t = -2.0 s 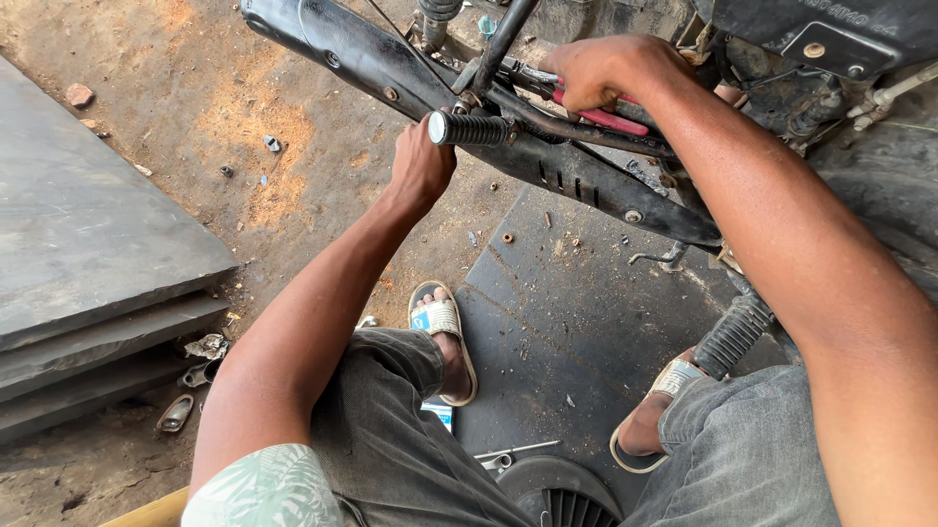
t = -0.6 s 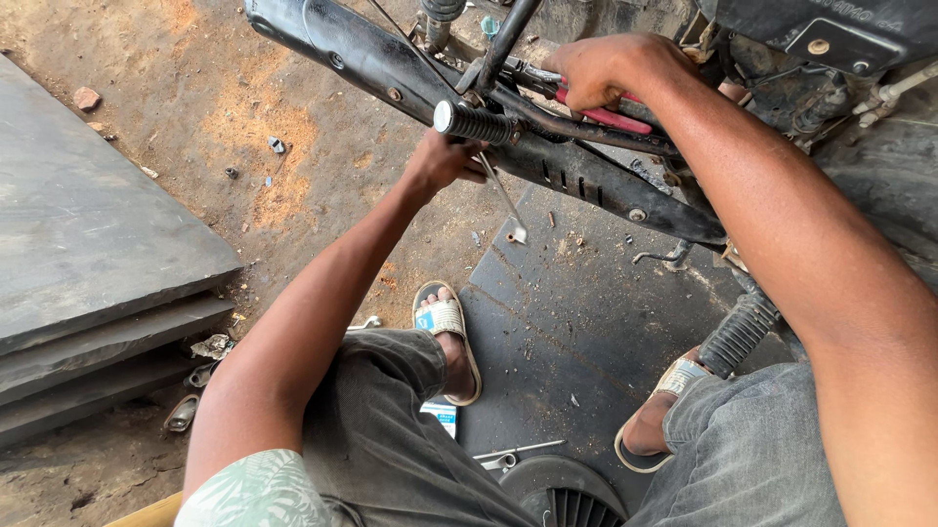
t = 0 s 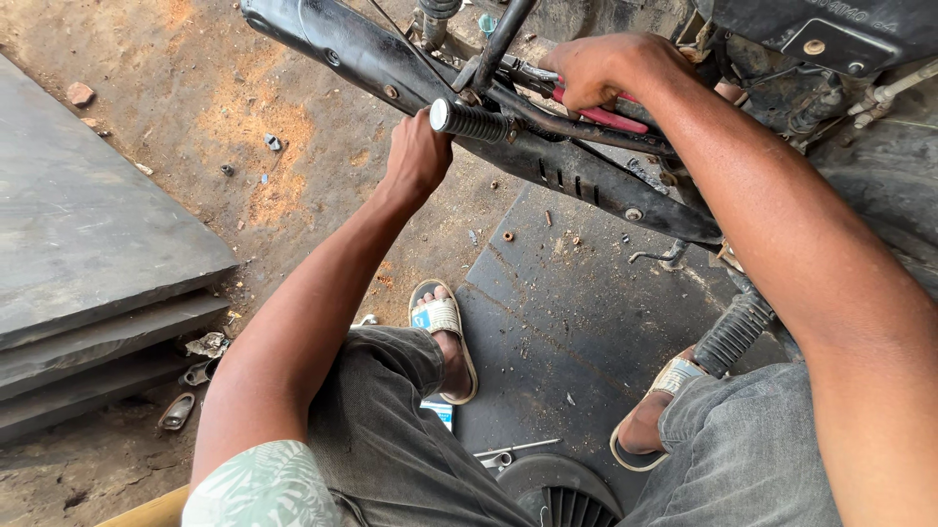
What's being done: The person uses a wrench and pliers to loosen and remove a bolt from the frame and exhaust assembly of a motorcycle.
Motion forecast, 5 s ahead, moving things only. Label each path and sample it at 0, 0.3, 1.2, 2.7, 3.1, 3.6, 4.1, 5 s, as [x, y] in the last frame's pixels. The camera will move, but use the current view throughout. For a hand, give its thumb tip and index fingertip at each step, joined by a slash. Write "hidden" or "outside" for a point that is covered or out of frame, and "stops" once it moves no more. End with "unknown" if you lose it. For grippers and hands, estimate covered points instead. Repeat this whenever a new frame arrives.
silver offset ring wrench: [487, 178] [485, 179] [476, 174] [451, 172] [442, 177] [431, 183] [496, 172] [461, 176]
left hand: [443, 127]/[444, 121] [471, 144]/[472, 136] [468, 139]/[468, 127] [448, 132]/[452, 126] [438, 124]/[436, 111] [442, 130]/[446, 127] [469, 135]/[472, 126] [460, 138]/[462, 130]
right hand: [592, 97]/[552, 61] [591, 98]/[551, 61] [592, 98]/[553, 61] [581, 95]/[552, 78] [590, 95]/[556, 66] [589, 90]/[556, 63] [593, 92]/[565, 76] [587, 97]/[556, 77]

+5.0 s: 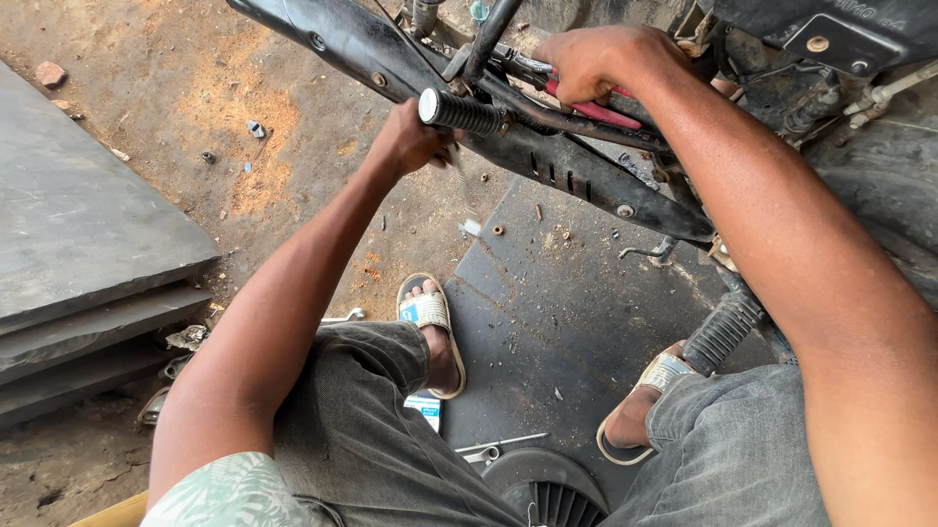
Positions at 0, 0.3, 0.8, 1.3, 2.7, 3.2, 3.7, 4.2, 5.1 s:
silver offset ring wrench: [456, 170] [435, 155] [393, 124] [401, 159] [418, 167] stops
ribbed black folding footpeg: [460, 113] [468, 114] [464, 138] stops
left hand: [454, 130]/[457, 122] [436, 121]/[438, 105] [402, 71]/[416, 75] [446, 89]/[445, 95] [460, 90]/[458, 98] stops

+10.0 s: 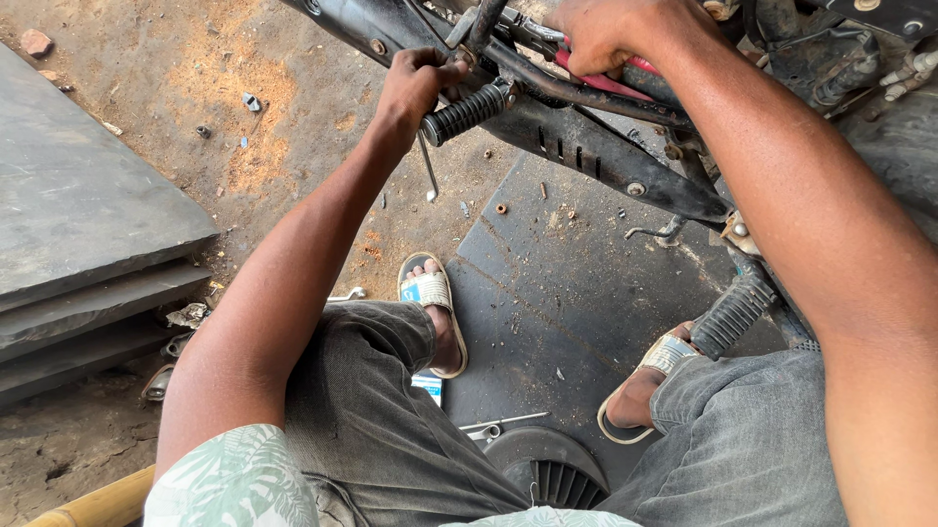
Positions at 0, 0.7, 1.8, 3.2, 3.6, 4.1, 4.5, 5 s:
silver offset ring wrench: [422, 142] [423, 141] [411, 129] [428, 154] [440, 170] [454, 225] [459, 243] [463, 259]
red-handled locking pliers: [577, 62] [577, 60] [579, 63] [584, 70] [583, 75] [618, 67] [613, 89] [605, 104]
dull steel flange nut: [463, 57] [462, 56] [464, 59] [469, 109] [477, 128] hidden hidden hidden
small rusty nut: [501, 208] [501, 208] [501, 208] [501, 208] [501, 208] [501, 208] [504, 201] [502, 178]
left hand: [458, 61]/[461, 75] [446, 57]/[456, 75] [458, 69]/[438, 77] [462, 131]/[439, 121] [467, 143]/[435, 131] [534, 244]/[522, 243] [507, 228]/[505, 222] [487, 214]/[485, 213]
right hand: [589, 61]/[569, 37] [592, 60]/[564, 34] [597, 58]/[556, 22] [593, 70]/[569, 39] [597, 72]/[578, 48] [662, 86]/[648, 60] [702, 101]/[694, 80] [702, 106]/[699, 90]

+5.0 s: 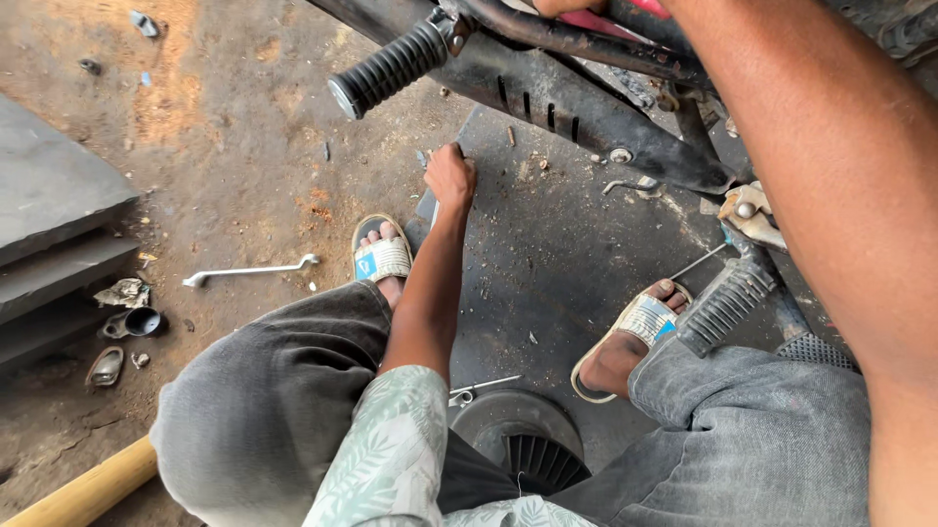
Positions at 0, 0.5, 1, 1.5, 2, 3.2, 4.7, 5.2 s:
silver offset ring wrench: [435, 209] [414, 159] [372, 99] [362, 85] [344, 96] [346, 83] [372, 87] [374, 80]
red-handled locking pliers: [594, 21] outside outside outside outside outside outside outside
small rusty nut: [468, 143] [457, 121] [382, 43] [371, 27] [378, 23] [355, 38] [365, 23] [361, 33]
left hand: [459, 157]/[458, 156] [462, 97]/[450, 96] [396, 8]/[392, 16] outside/[385, 6] [382, 4]/[380, 6] [384, 9]/[378, 9] outside/[391, 4] outside/[398, 3]
right hand: [709, 23]/[707, 1] [681, 4]/outside outside outside outside [554, 1]/outside outside outside

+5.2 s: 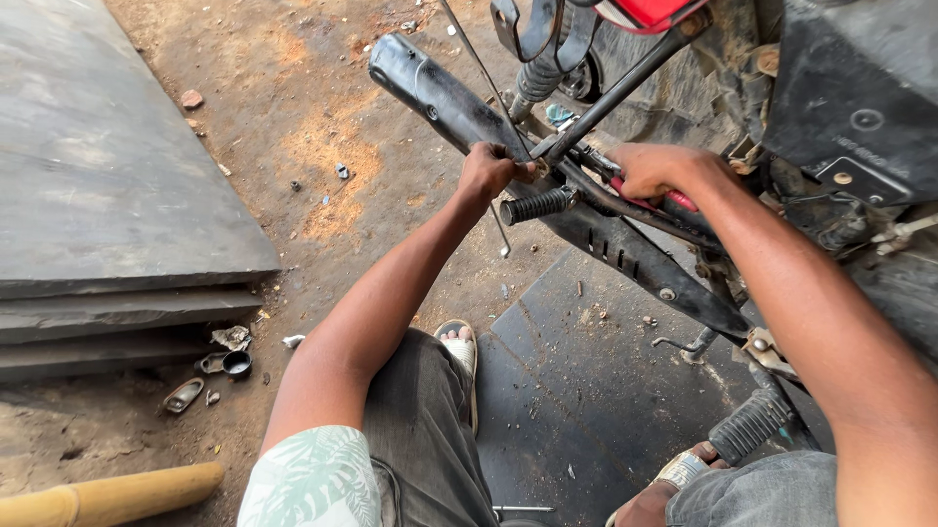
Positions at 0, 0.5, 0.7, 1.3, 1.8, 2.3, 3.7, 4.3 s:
red-handled locking pliers: [629, 184] [636, 178] [642, 171] [648, 168] [651, 171] [634, 179] [631, 188] [633, 188]
small rusty nut: [533, 168] [540, 163] [548, 155] [553, 153] [556, 150] [540, 158] stops
left hand: [533, 167]/[526, 171] [540, 166]/[527, 170] [546, 158]/[535, 163] [554, 155]/[545, 159] [555, 152]/[548, 158] [525, 163]/[528, 162] [529, 172]/[528, 176] [531, 165]/[533, 177]
right hand: [640, 187]/[611, 163] [635, 184]/[625, 162] [646, 180]/[626, 161] [650, 176]/[625, 156] [651, 177]/[636, 164] [642, 183]/[627, 174] [638, 191]/[625, 178] [641, 192]/[624, 181]

